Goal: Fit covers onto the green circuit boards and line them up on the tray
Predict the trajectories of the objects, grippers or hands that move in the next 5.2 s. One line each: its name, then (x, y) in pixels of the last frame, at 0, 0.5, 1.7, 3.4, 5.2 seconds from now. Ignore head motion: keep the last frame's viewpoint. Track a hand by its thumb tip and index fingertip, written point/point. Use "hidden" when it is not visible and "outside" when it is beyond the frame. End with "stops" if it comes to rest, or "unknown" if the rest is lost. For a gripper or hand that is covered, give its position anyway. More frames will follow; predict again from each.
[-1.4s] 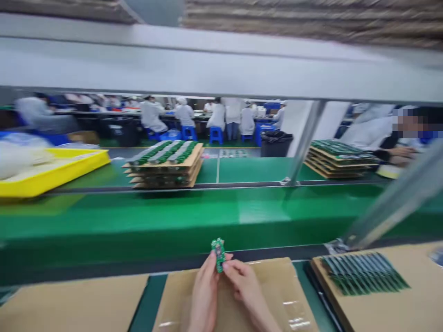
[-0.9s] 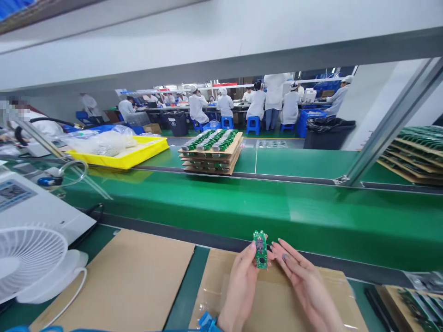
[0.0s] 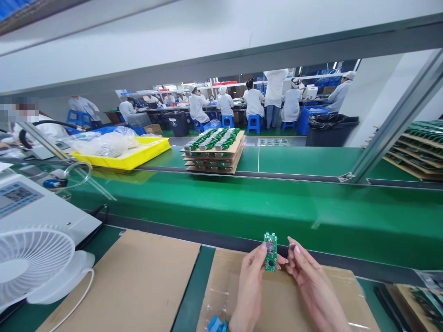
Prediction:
green circuit board with display cover: (271, 252) (271, 251) (276, 256) (274, 243) hidden
left hand: (267, 243)/(280, 251) (262, 240)/(279, 250) (275, 249)/(281, 245) unknown
right hand: (295, 248)/(289, 239) (295, 249)/(288, 241) (284, 253)/(281, 250) (281, 241)/(272, 243) unknown

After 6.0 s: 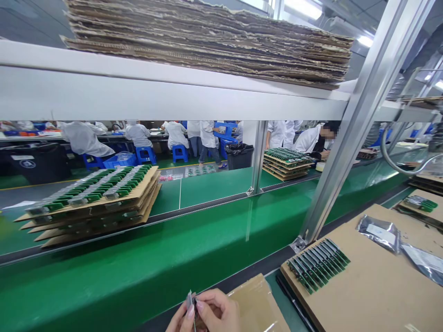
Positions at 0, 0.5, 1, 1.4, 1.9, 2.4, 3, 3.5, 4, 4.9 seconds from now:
green circuit board with display cover: (192, 307) (191, 326) (191, 327) (192, 329) (195, 327) (198, 325) (206, 321) (205, 321) stops
right hand: (198, 299)/(191, 302) (200, 313)/(197, 313) (201, 318)/(199, 316) (200, 318)/(198, 318) (203, 316)/(202, 319) (203, 312)/(197, 325) (210, 304)/(204, 317) (208, 305)/(200, 310) (206, 310)/(199, 306) (207, 308)/(200, 303)

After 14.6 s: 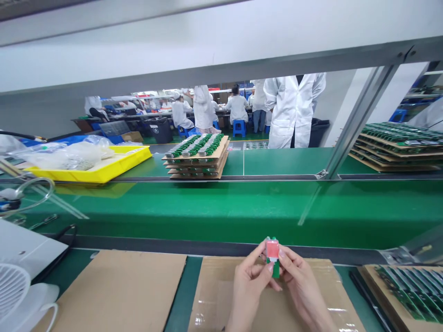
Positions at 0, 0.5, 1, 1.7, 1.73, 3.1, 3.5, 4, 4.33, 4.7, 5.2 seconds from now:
green circuit board with display cover: (273, 256) (274, 256) (273, 257) (273, 257) (273, 257) (268, 257) (266, 255) (282, 259) outside outside outside
left hand: (276, 261)/(266, 240) (276, 262)/(266, 240) (277, 261)/(267, 240) (277, 263)/(267, 240) (277, 263)/(267, 240) (269, 260)/(262, 240) (266, 259)/(263, 240) (279, 265)/(271, 241) (282, 265)/(276, 247) (287, 269)/(282, 251) (291, 273)/(285, 255)
right hand: (278, 253)/(267, 246) (280, 253)/(269, 245) (279, 253)/(268, 247) (278, 252)/(268, 246) (279, 252)/(268, 246) (275, 254)/(270, 250) (284, 247)/(275, 251) (281, 254)/(272, 257) outside/(425, 268) outside outside

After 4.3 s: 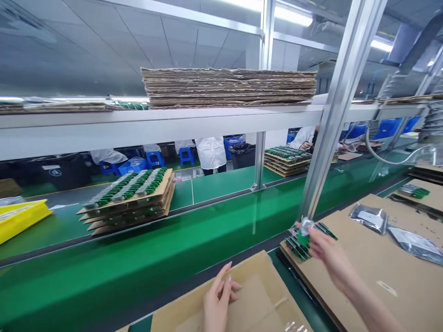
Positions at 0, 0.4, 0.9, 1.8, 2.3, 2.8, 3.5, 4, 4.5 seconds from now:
green circuit board with display cover: (305, 231) (352, 233) (345, 234) (330, 229) (330, 231) hidden hidden hidden hidden
green circuit board with display cover: outside outside outside outside outside outside (150, 279) (192, 260) (177, 254)
small black test module: hidden hidden hidden hidden hidden (256, 298) (234, 262) (228, 261) (219, 270)
left hand: (231, 276)/(229, 264) (234, 277)/(233, 265) (237, 279)/(237, 268) (237, 278)/(236, 268) (239, 277)/(239, 270) (231, 286)/(236, 277) (158, 270)/(158, 265) (217, 271)/(219, 258) (216, 279)/(214, 262)
right hand: (306, 227)/(297, 233) (347, 228)/(351, 234) (345, 232)/(351, 233) (329, 227)/(333, 231) (333, 227)/(336, 230) (247, 289)/(244, 278) (231, 259)/(229, 260) (229, 257)/(226, 258) (222, 266)/(221, 263)

